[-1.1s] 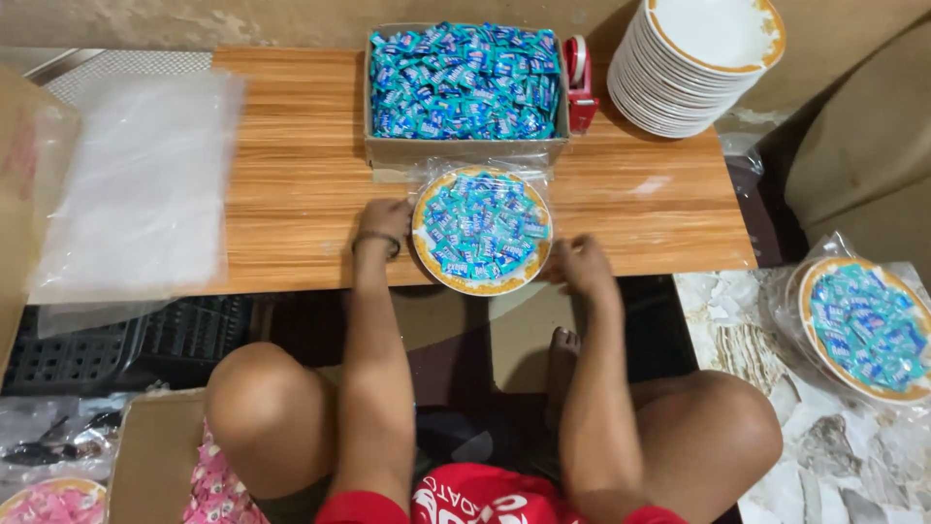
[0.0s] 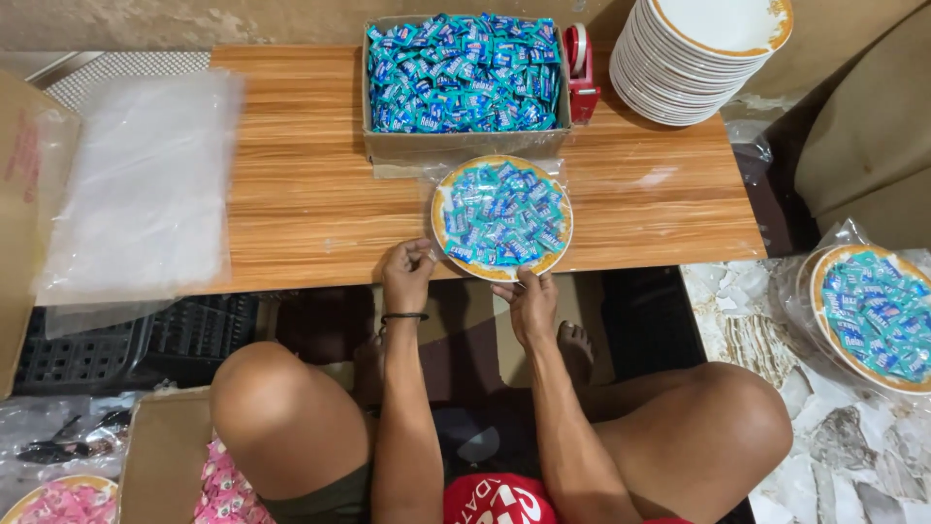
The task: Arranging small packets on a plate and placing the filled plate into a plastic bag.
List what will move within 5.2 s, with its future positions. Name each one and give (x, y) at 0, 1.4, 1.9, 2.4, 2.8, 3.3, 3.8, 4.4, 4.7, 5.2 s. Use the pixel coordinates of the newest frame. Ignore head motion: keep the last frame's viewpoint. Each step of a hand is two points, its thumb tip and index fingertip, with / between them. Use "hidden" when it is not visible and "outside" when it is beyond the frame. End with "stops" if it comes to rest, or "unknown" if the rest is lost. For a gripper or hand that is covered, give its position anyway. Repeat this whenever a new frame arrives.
orange-rimmed plate of blue packets: (502, 217) (496, 212) (497, 212) (496, 214) (496, 214) (517, 213) (537, 212) (501, 214) (516, 210) (517, 212)
clear plastic bag: (498, 215) (494, 210) (495, 209) (494, 211) (494, 215) (513, 213) (531, 214) (495, 231) (506, 233) (513, 235)
left hand: (427, 260)/(427, 243) (457, 276)/(461, 266) (439, 259)/(446, 249) (459, 261)/(453, 237) (447, 270)/(430, 242) (458, 240)/(446, 231) (464, 260)/(468, 267) (428, 305)/(441, 313) (404, 312)/(424, 322) (445, 263)/(449, 273)

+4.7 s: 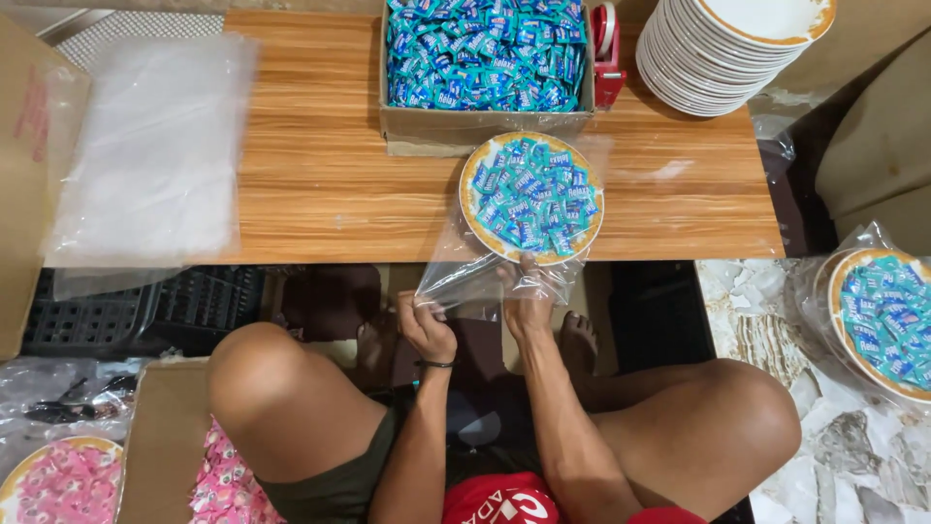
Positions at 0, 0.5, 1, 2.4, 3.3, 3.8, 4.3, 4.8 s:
orange-rimmed plate of blue packets: (531, 198) (533, 200) (522, 206) (502, 211) (496, 203) stops
clear plastic bag: (521, 221) (527, 223) (516, 236) (499, 252) (491, 249) (492, 249) (493, 229) (491, 225)
left hand: (414, 298)/(433, 308) (457, 250)/(459, 259) (465, 281)/(450, 278) (435, 243)/(440, 253) (431, 244)/(430, 258) (424, 246)/(420, 259) (418, 265)/(423, 265) (426, 259)/(431, 265)
right hand: (527, 247)/(532, 251) (532, 249)/(533, 254) (544, 255)/(561, 257) (533, 252)/(532, 247) (532, 259)/(527, 261) (590, 320)/(578, 347) (564, 270)/(562, 274) (561, 266)/(555, 265)

